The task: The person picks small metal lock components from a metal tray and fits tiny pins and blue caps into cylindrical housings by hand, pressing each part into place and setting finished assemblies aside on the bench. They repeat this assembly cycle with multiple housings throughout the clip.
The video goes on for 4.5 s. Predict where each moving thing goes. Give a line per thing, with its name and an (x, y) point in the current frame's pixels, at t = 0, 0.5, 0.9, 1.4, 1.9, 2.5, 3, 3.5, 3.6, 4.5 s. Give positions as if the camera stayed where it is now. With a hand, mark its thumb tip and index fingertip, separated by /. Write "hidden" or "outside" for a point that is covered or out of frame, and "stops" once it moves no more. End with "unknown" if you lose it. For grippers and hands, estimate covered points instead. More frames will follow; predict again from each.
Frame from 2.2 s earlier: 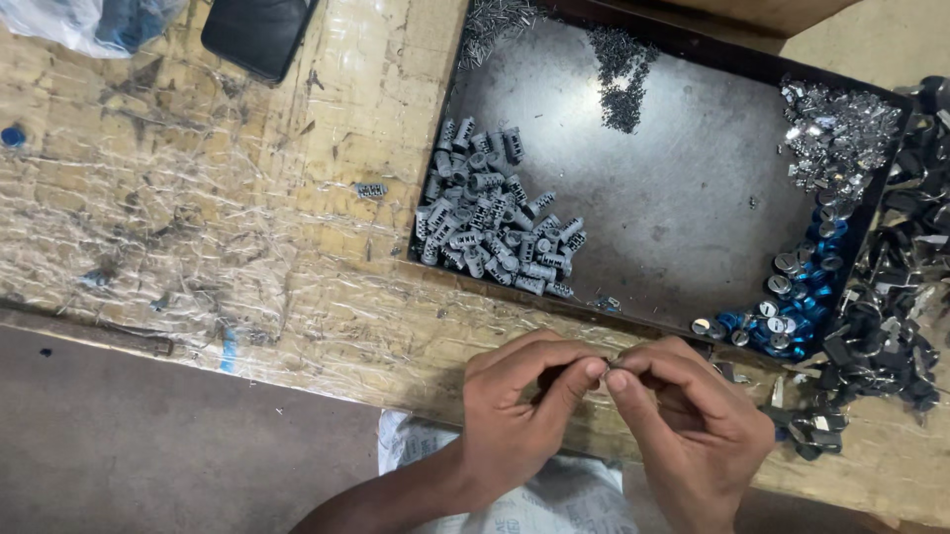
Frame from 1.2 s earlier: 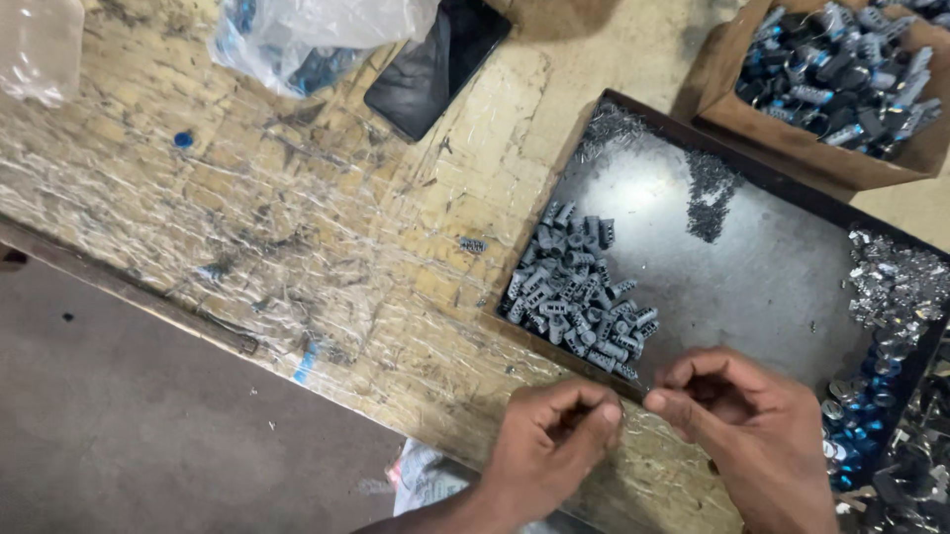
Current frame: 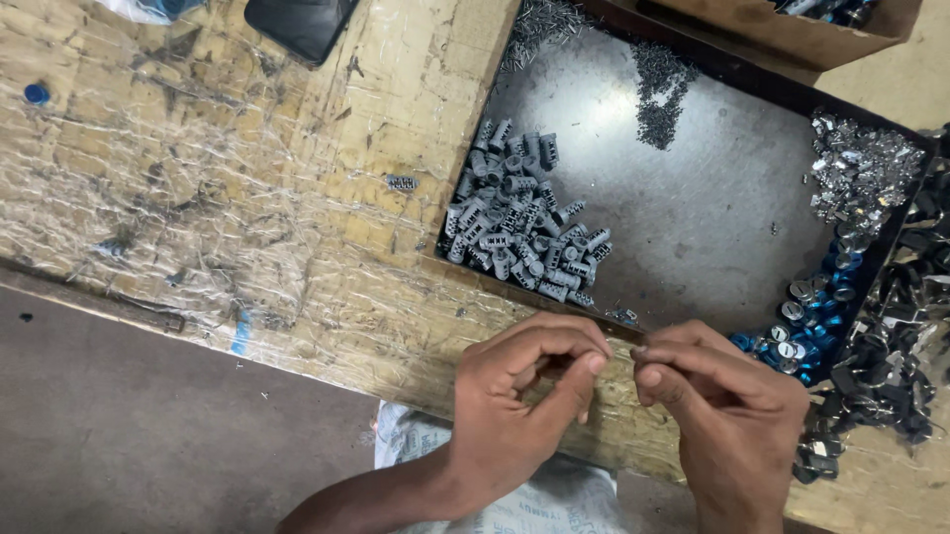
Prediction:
tiny metal lock shutter with pin: (609, 356) (623, 372) (634, 393) (631, 389) hidden hidden (584, 369) (582, 383) (585, 382) hidden
left hand: (595, 364)/(602, 357) (607, 373)/(613, 364) (616, 391)/(621, 383) (620, 386)/(620, 387) (561, 338)/(564, 354) (545, 312)/(551, 321) (570, 364)/(583, 378) (565, 376)/(581, 375) (572, 376)/(585, 379) (523, 330)/(531, 351)
right hand: (638, 370)/(645, 348) (633, 359)/(650, 354) (667, 408)/(644, 397) (652, 397)/(629, 389) (645, 182)/(644, 166) (567, 66)/(580, 61) (585, 383)/(599, 383) (582, 393)/(603, 385) (590, 388)/(605, 367) (598, 211)/(603, 181)

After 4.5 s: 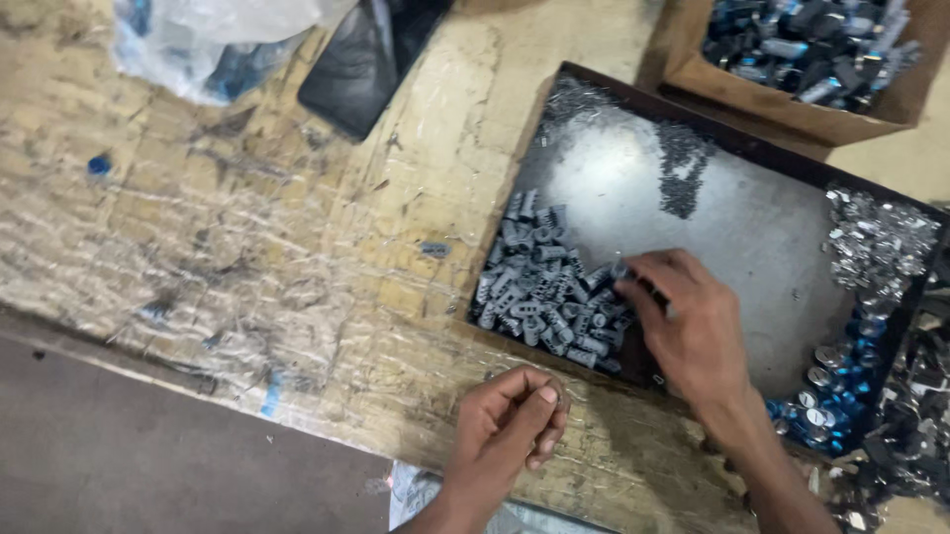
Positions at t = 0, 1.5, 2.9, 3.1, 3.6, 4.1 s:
grey cylindrical lock housing: (619, 271) (643, 495) (605, 457) (584, 456) outside (554, 482)
blue lock cap: hidden hidden (612, 451) (592, 447) (578, 460) (560, 476)
left hand: (550, 392)/(558, 414) (674, 528)/(659, 492) (598, 444)/(594, 434) (575, 459)/(575, 451) outside/(568, 533) (564, 484)/(564, 467)
right hand: (622, 276)/(627, 247) (613, 492)/(642, 477) (624, 456)/(631, 443) (582, 455)/(588, 439) outside (726, 517)/(741, 506)

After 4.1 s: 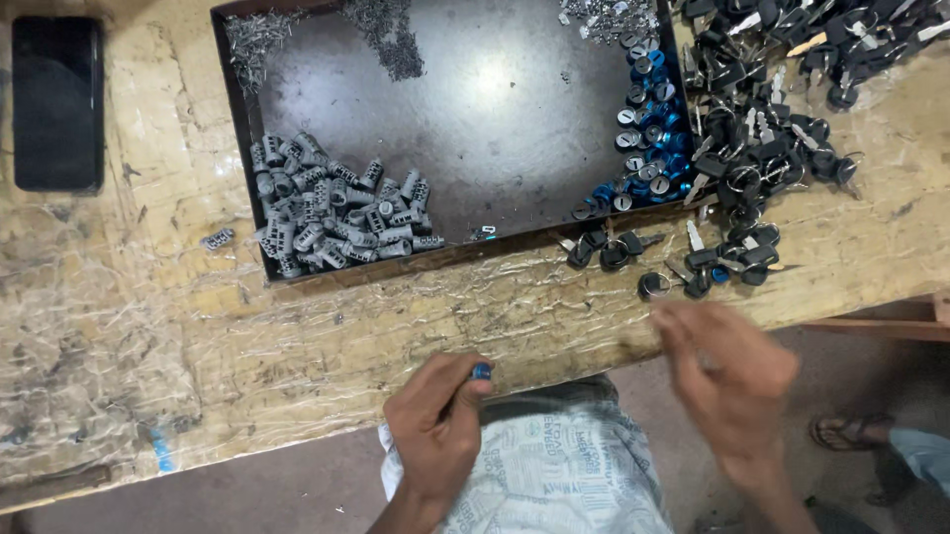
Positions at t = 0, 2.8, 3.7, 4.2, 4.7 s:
grey cylindrical lock housing: (478, 380) hidden (530, 320) (524, 305) (500, 304)
blue lock cap: (481, 371) hidden (548, 321) (541, 306) (520, 305)
black-headed keys on a ring: hidden (573, 297) (566, 322) (558, 306) (530, 300)
left hand: (487, 375)/(482, 362) (533, 318)/(539, 315) (507, 322)/(506, 317) (511, 310)/(513, 305) (486, 335)/(498, 337)
right hand: (635, 312)/(633, 293) (542, 317)/(539, 303) (624, 54)/(634, 48) (570, 87)/(580, 77) (518, 320)/(498, 309)

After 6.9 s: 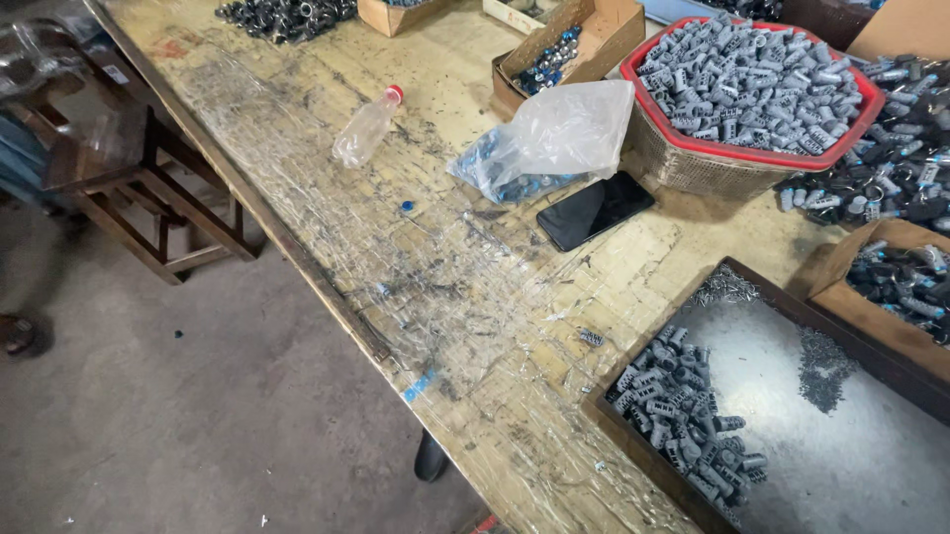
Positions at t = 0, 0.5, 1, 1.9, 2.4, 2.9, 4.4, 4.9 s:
grey cylindrical lock housing: hidden hidden hidden hidden hidden hidden (712, 394) outside

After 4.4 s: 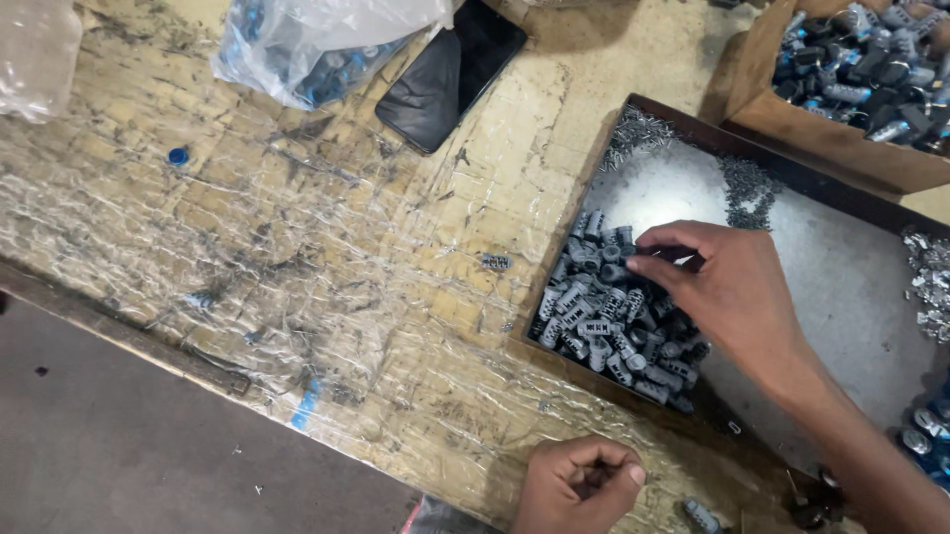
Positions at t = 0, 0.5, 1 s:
grey cylindrical lock housing: (631, 255) (724, 420) outside
left hand: (638, 474)/(637, 474) (645, 468)/(650, 483) outside
right hand: (633, 265)/(645, 247) (729, 440)/(732, 404) outside

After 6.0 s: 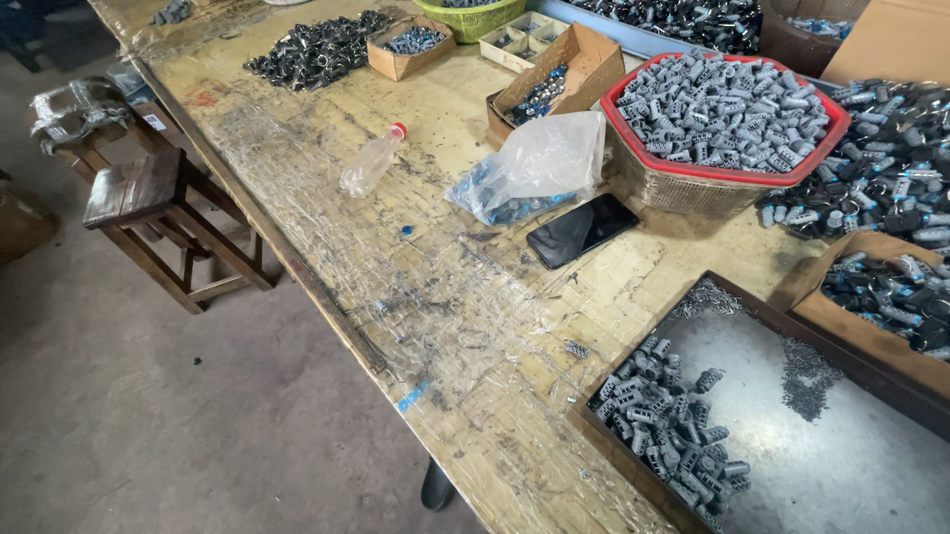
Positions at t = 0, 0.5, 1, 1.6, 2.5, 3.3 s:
grey cylindrical lock housing: hidden hidden hidden (931, 376) outside hidden

